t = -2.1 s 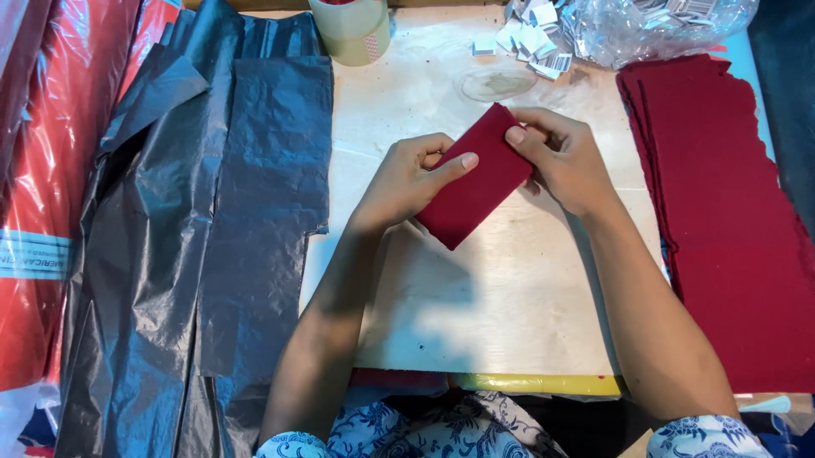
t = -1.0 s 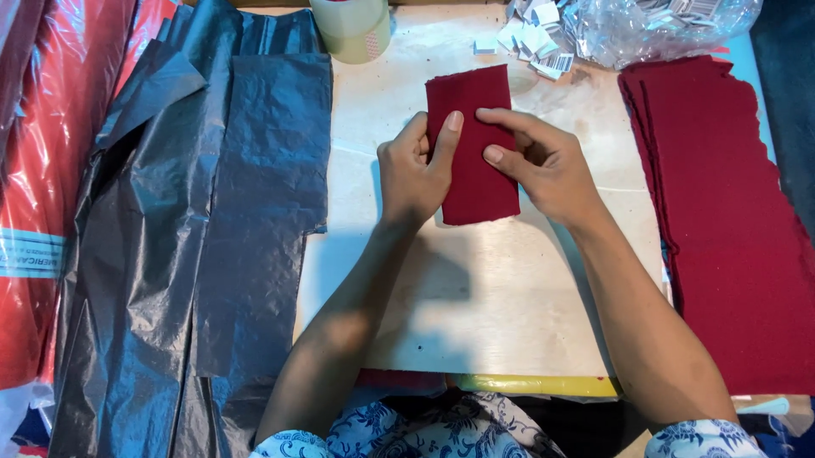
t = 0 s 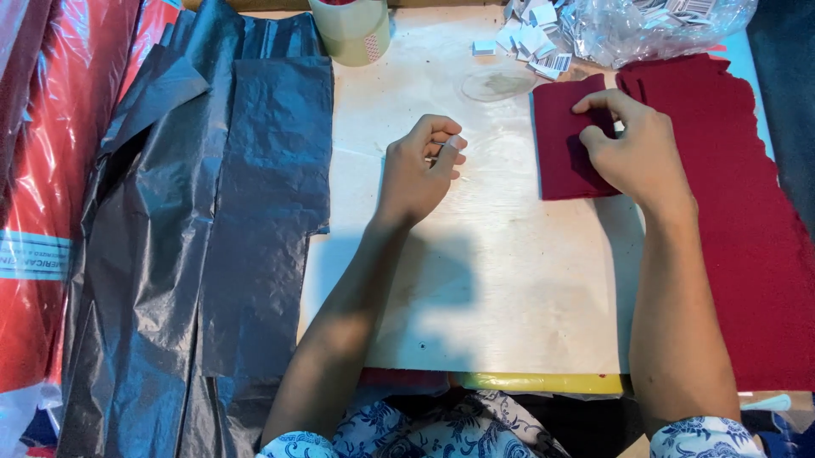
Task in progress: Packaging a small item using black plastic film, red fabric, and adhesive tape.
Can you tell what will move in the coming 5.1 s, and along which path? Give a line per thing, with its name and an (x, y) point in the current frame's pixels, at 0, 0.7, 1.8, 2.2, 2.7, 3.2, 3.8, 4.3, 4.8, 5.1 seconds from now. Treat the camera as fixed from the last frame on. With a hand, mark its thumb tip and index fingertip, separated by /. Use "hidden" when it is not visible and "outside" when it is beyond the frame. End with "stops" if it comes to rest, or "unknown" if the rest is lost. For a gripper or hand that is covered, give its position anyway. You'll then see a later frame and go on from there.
folded red fabric bundle: (573, 137) (575, 115) (571, 139) (573, 135) (512, 154) (466, 175) stops
black plastic wrapping strip: (275, 184) (288, 177) (428, 212) (438, 227) (444, 237) (445, 251) stops
left hand: (455, 140)/(460, 136) (281, 62)/(278, 30) (380, 167)/(382, 152) (404, 219)/(377, 218) (405, 223)/(398, 232) (399, 229)/(396, 230) (416, 189)/(429, 175) (390, 186)/(415, 159) (385, 194)/(411, 168) (390, 193)/(408, 171)
right hand: (591, 132)/(577, 111) (514, 136)/(507, 125) (577, 103)/(598, 78) (575, 120)/(588, 120) (519, 146)/(530, 84) (476, 168)/(497, 109) (469, 98)/(470, 95) unknown

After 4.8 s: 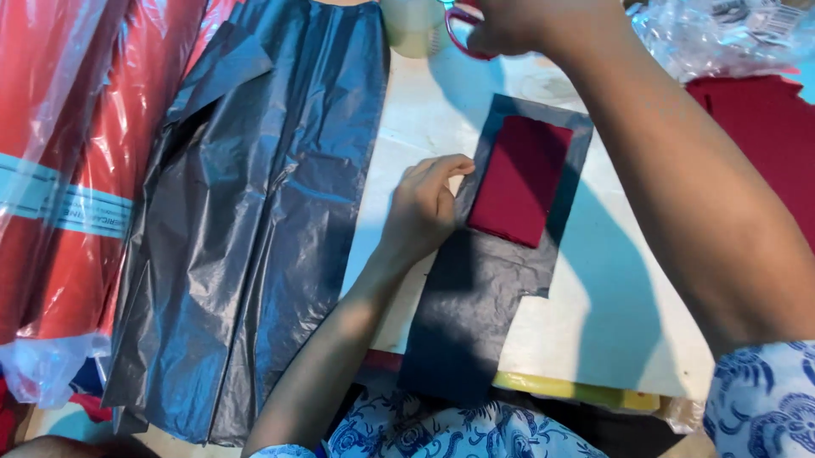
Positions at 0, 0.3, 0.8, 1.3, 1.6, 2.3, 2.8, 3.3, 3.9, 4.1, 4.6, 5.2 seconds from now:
red-handled scissors: hidden (574, 157) (640, 312) (638, 336) (631, 335) (605, 323) (599, 322) (603, 328) (584, 323) (581, 323) (579, 321) (574, 320)
left hand: (436, 188)/(466, 165) (442, 187)/(463, 167) (495, 300)/(479, 295) (506, 336)/(500, 324) (500, 319)/(498, 326) (505, 328)/(502, 324) stops

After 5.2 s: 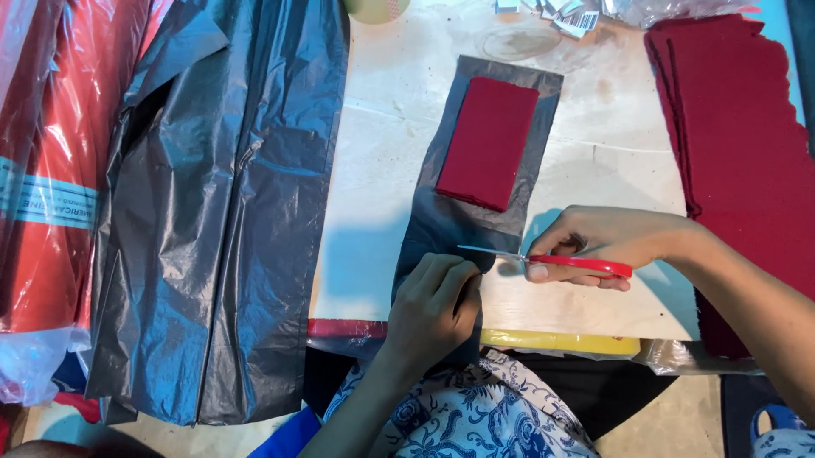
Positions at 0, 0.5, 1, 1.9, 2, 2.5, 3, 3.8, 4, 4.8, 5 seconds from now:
black plastic offcut: hidden hidden hidden hidden hidden hidden (452, 262) (505, 267) (508, 236) (509, 166) (500, 162)
red-handled scissors: (545, 260) (528, 254) (520, 256) (509, 256) (505, 255) (478, 255) (548, 208) (659, 190) stops
left hand: (480, 284)/(476, 271) (479, 278)/(480, 276) (480, 277)/(481, 272) (489, 279)/(483, 274) (489, 280)/(485, 275) (490, 280)/(483, 281) (468, 293)/(461, 287) (456, 223)/(470, 223) (447, 203)/(479, 190) (471, 165)/(479, 155) (456, 142)/(453, 108)
right hand: (528, 273)/(574, 281) (510, 273)/(542, 288) (508, 270)/(527, 284) (499, 268)/(501, 279) (496, 267)/(500, 279) (473, 264)/(485, 272) (545, 231)/(537, 210) (545, 262)/(522, 228) (539, 234)/(532, 224) (551, 181)/(551, 165) (529, 179)/(555, 142)

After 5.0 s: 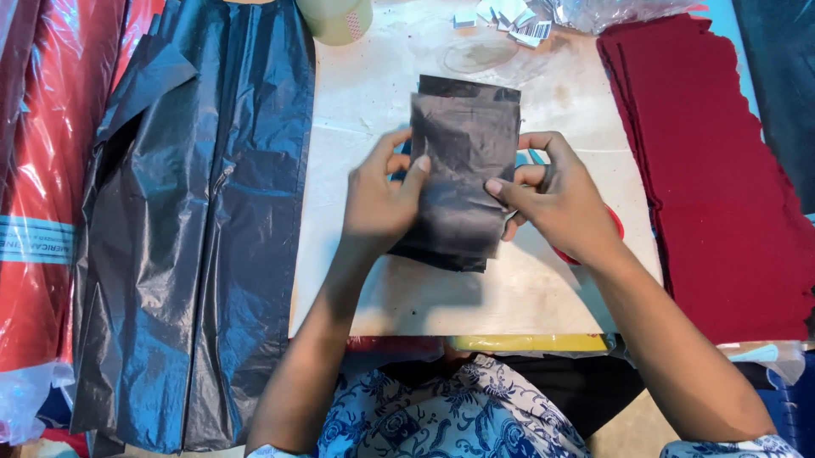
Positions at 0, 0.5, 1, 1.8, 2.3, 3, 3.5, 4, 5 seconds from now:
folded red fabric bundle: (445, 155) (445, 155) (445, 155) (445, 155) (445, 155) (445, 155) (445, 155) (445, 155) (469, 183)
black plastic wrapping strip: (469, 88) (469, 88) (469, 88) (469, 88) (469, 88) (469, 88) (469, 88) (469, 88) (423, 185)
black plastic offcut: (461, 174) (449, 172) (454, 162) (474, 113) (488, 147) (474, 104) (471, 100) (479, 1) (488, 14)
left hand: (417, 158)/(412, 127) (413, 152)/(410, 121) (422, 143)/(424, 129) (430, 112)/(422, 67) (438, 107)/(445, 85) (438, 110)/(426, 73) (439, 113)/(431, 85) (420, 127)/(422, 108) (430, 135)/(422, 95)
right hand: (488, 189)/(511, 152) (483, 177)/(499, 163) (485, 169)/(486, 164) (520, 118)/(527, 127) (543, 111)/(525, 105) (523, 112)/(517, 96) (523, 106)/(516, 93) outside (483, 149)/(495, 128)

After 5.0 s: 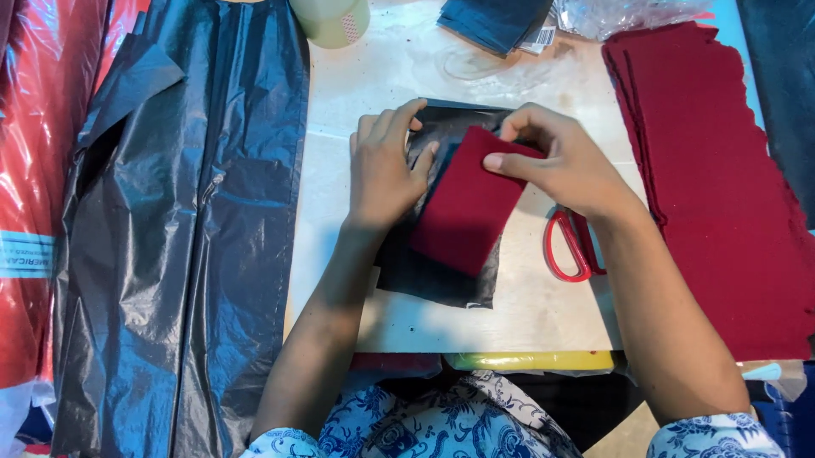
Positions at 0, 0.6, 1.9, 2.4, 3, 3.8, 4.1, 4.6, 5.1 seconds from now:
folded red fabric bundle: (474, 200) (532, 150) (490, 122) (490, 136) (532, 125) (418, 159) (420, 134) (437, 185) (442, 159)
black plastic wrapping strip: (424, 197) (436, 169) (395, 140) (395, 140) (395, 164) (370, 192) (395, 208) (413, 133) (410, 139)
left hand: (431, 145)/(424, 103) (398, 107)/(389, 79) (485, 175)/(461, 128) (502, 185)/(487, 133) (377, 240)/(375, 189) (389, 53)/(382, 48) (399, 43)/(401, 42) (395, 173)/(398, 150) (392, 224)/(395, 203)
right hand: (488, 163)/(500, 140) (571, 111)/(587, 98) (501, 125)/(510, 126) (498, 125)/(504, 132) (543, 114)/(578, 100) (446, 164)/(430, 113) (433, 141)/(438, 83) (435, 130)/(457, 125) (428, 175)/(445, 102)

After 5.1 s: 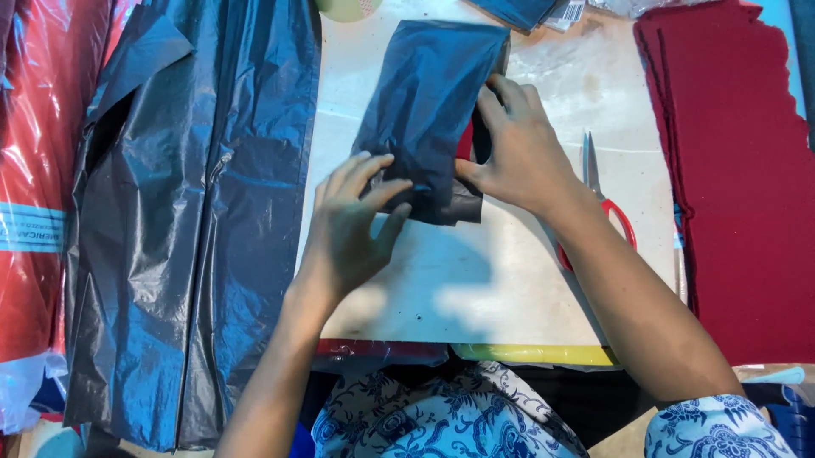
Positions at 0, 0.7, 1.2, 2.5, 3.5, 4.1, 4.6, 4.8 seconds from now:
black plastic wrapping strip: (427, 121) (432, 119) (435, 118) (447, 133) (422, 145) (431, 142) (449, 166) (445, 172)
left hand: (405, 210)/(409, 188) (409, 223)/(418, 197) (423, 228)/(434, 210) (452, 124)/(445, 73) (411, 84)/(385, 81) (379, 135)/(373, 118) (405, 165)/(396, 150) (398, 159)/(390, 145)
right hand: (445, 160)/(465, 83) (449, 163)/(472, 134) (488, 134)/(480, 101) (482, 142)/(483, 102) (472, 177)/(471, 167) (497, 144)/(508, 99) (499, 186)/(490, 158) (496, 184)/(480, 154)

